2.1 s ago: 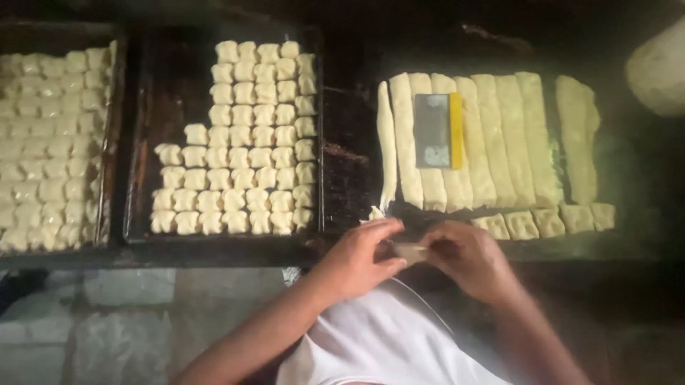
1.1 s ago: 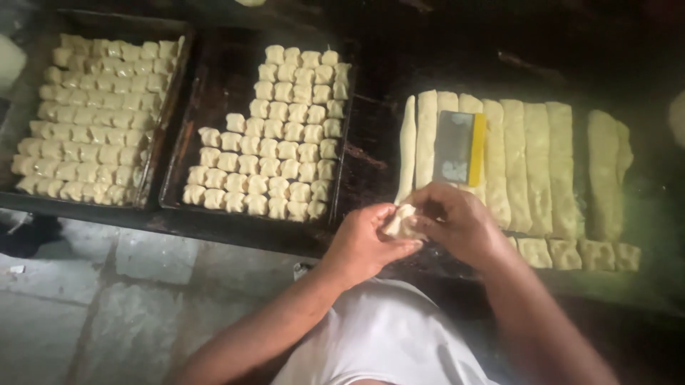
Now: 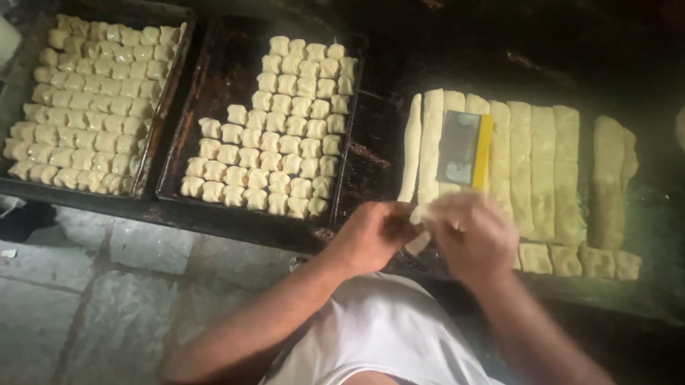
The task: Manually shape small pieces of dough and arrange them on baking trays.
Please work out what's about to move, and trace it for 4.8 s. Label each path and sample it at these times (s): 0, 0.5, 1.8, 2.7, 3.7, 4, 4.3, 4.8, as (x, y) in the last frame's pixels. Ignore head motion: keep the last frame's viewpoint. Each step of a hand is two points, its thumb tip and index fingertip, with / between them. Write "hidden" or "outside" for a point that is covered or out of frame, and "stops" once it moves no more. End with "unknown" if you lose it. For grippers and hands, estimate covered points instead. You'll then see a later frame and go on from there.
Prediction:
small dough piece: (420, 216) (403, 204) (211, 117) hidden (220, 114) stops
small dough piece: (516, 258) (516, 258) (516, 258) (516, 258) (409, 137) (430, 149) (432, 195) (422, 197)
thin dough strip: (412, 148) (412, 148) (412, 148) (412, 148) (418, 121) (416, 114) (411, 131) (411, 131)
left hand: (418, 231)/(422, 230) (403, 206)/(407, 199) (136, 174)/(128, 159) (225, 115)/(228, 84) (402, 143)/(405, 129) (419, 155)/(425, 140) (416, 191)/(430, 136) (415, 208)/(428, 205)
right hand: (434, 214)/(437, 209) (415, 223)/(418, 231) (199, 112)/(208, 111) (541, 218)/(542, 210) (401, 204)/(402, 194) (396, 234)/(388, 226) (441, 219)/(438, 203) (427, 219)/(432, 212)

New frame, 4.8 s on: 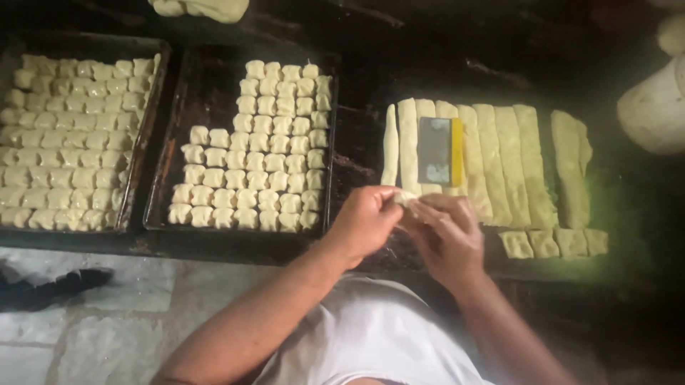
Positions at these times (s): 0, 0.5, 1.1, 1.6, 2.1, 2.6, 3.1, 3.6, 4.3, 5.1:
small dough piece: (405, 199) (407, 216) (389, 212) (360, 224) (250, 134) (221, 126) (223, 120) stops
small dough piece: (516, 245) (516, 245) (516, 245) (516, 245) (516, 245) hidden hidden hidden (413, 235) (360, 200)
left hand: (400, 209)/(412, 206) (412, 228)/(398, 228) (393, 222)/(399, 209) (353, 232)/(352, 225) (192, 219)/(183, 193) (124, 233)/(122, 219) (176, 182)/(173, 174) (233, 135)/(230, 119) (416, 251)/(416, 236) (367, 212)/(375, 203)
right hand: (414, 217)/(419, 209) (419, 210)/(412, 198) (404, 244)/(399, 224) (358, 215)/(348, 201) (233, 133)/(242, 135) (209, 121)/(205, 111) (209, 133)/(196, 103) (503, 187)/(502, 177) (440, 250)/(434, 246) (376, 211)/(375, 198)

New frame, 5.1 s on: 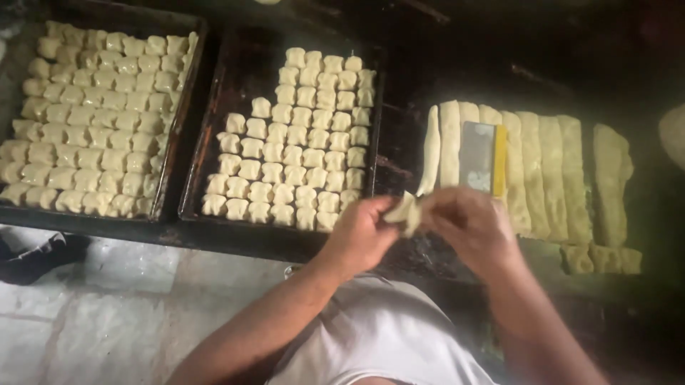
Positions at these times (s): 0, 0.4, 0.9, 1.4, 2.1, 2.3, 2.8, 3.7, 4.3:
small dough piece: (405, 213) (415, 223) (445, 229) (428, 225) (388, 209) (387, 206) (371, 216) (229, 119) (235, 109)
left hand: (408, 225)/(416, 216) (412, 222)/(426, 226) (443, 240)/(430, 238) (425, 240)/(433, 214) (396, 214)/(397, 202) (398, 217)/(401, 202) (371, 225)/(378, 205) (184, 214)/(172, 189) (252, 139)/(239, 117)
right hand: (418, 225)/(416, 211) (418, 232)/(430, 209) (453, 225)/(446, 212) (451, 244)/(444, 243) (427, 274)/(416, 269) (435, 255)/(421, 249) (392, 243)/(393, 235) (230, 116)/(235, 113) (449, 232)/(441, 216)

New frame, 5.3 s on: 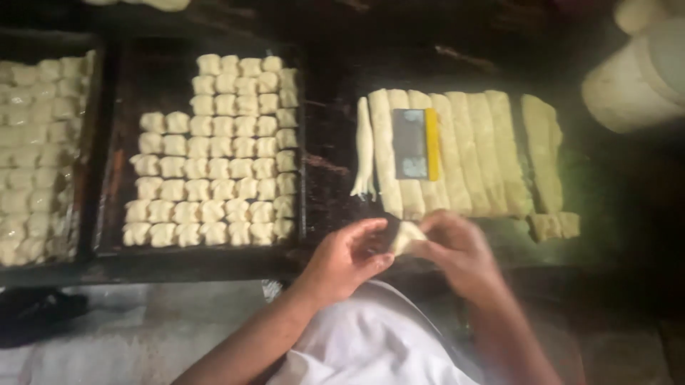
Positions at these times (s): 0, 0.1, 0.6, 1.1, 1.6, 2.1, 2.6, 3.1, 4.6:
small dough piece: (406, 237) (358, 221) (289, 177) (346, 209) (361, 224) (364, 218) (311, 206) (237, 211) (157, 111)
thin dough strip: (364, 145) (364, 145) (357, 134) (345, 150) stops
left hand: (388, 258)/(390, 229) (349, 227)/(358, 216) (291, 185)/(293, 177) (349, 227)/(353, 209) (353, 212)/(365, 216) (353, 236)/(342, 239) (307, 217)/(319, 207) (209, 232)/(192, 190) (289, 225)/(294, 212)
right hand: (422, 244)/(423, 230) (382, 219)/(378, 218) (355, 200)/(353, 184) (362, 197)/(371, 179) (362, 242)/(362, 218) (378, 217)/(368, 203) (326, 237)/(325, 220) (232, 217)/(222, 198) (562, 223)/(558, 208)

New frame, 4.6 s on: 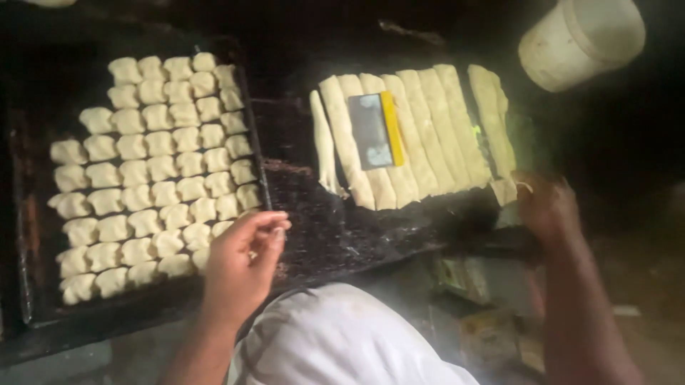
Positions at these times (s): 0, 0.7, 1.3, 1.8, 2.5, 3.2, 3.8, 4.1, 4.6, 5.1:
small dough piece: (504, 191) (467, 225) (330, 238) (325, 237) (251, 233) (229, 230) (115, 148) (81, 99) hidden hidden
left hand: (279, 230)/(280, 216) (405, 255)/(403, 229) (313, 234)/(334, 222) (318, 262)/(306, 253) (261, 243)/(266, 225) (234, 243)/(239, 219) (75, 315)/outside (8, 345)/outside (39, 325)/(15, 314) (227, 263)/(224, 250)
right hand: (520, 186)/(516, 173) (476, 232)/(480, 216) (335, 267)/(339, 244) (337, 234)/(329, 222) (278, 255)/(282, 259) (274, 255)/(258, 234) (103, 169)/(109, 161) (76, 107)/(82, 98) (85, 110)/(92, 107) (483, 174)/(473, 158)

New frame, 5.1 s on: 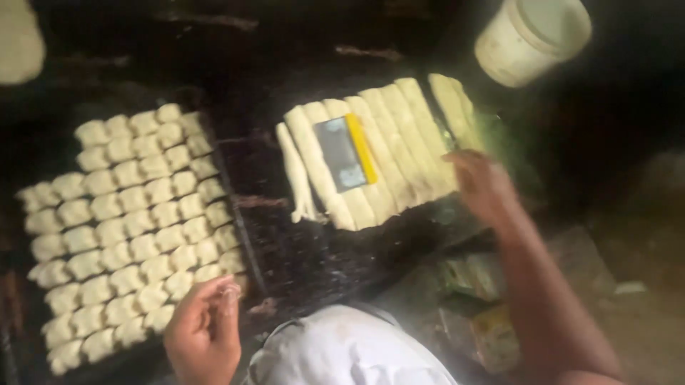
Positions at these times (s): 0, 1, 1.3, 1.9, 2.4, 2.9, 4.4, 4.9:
small dough piece: hidden (342, 267) (251, 292) (231, 281) (303, 269) (310, 271) (50, 189) (67, 177)
left hand: (231, 292)/(227, 280) (329, 262)/(331, 252) (262, 295)/(243, 265) (234, 282)/(217, 251) (315, 279)/(314, 269) (307, 265)/(311, 249) (85, 378)/(72, 351) outside/(46, 379)
right hand: (458, 171)/(445, 158) (365, 295)/(368, 293) (305, 224)/(304, 214) (323, 285)/(315, 283) (314, 256)/(311, 251) (331, 277)/(331, 277) (54, 187)/(58, 169) (63, 168)/(63, 162)

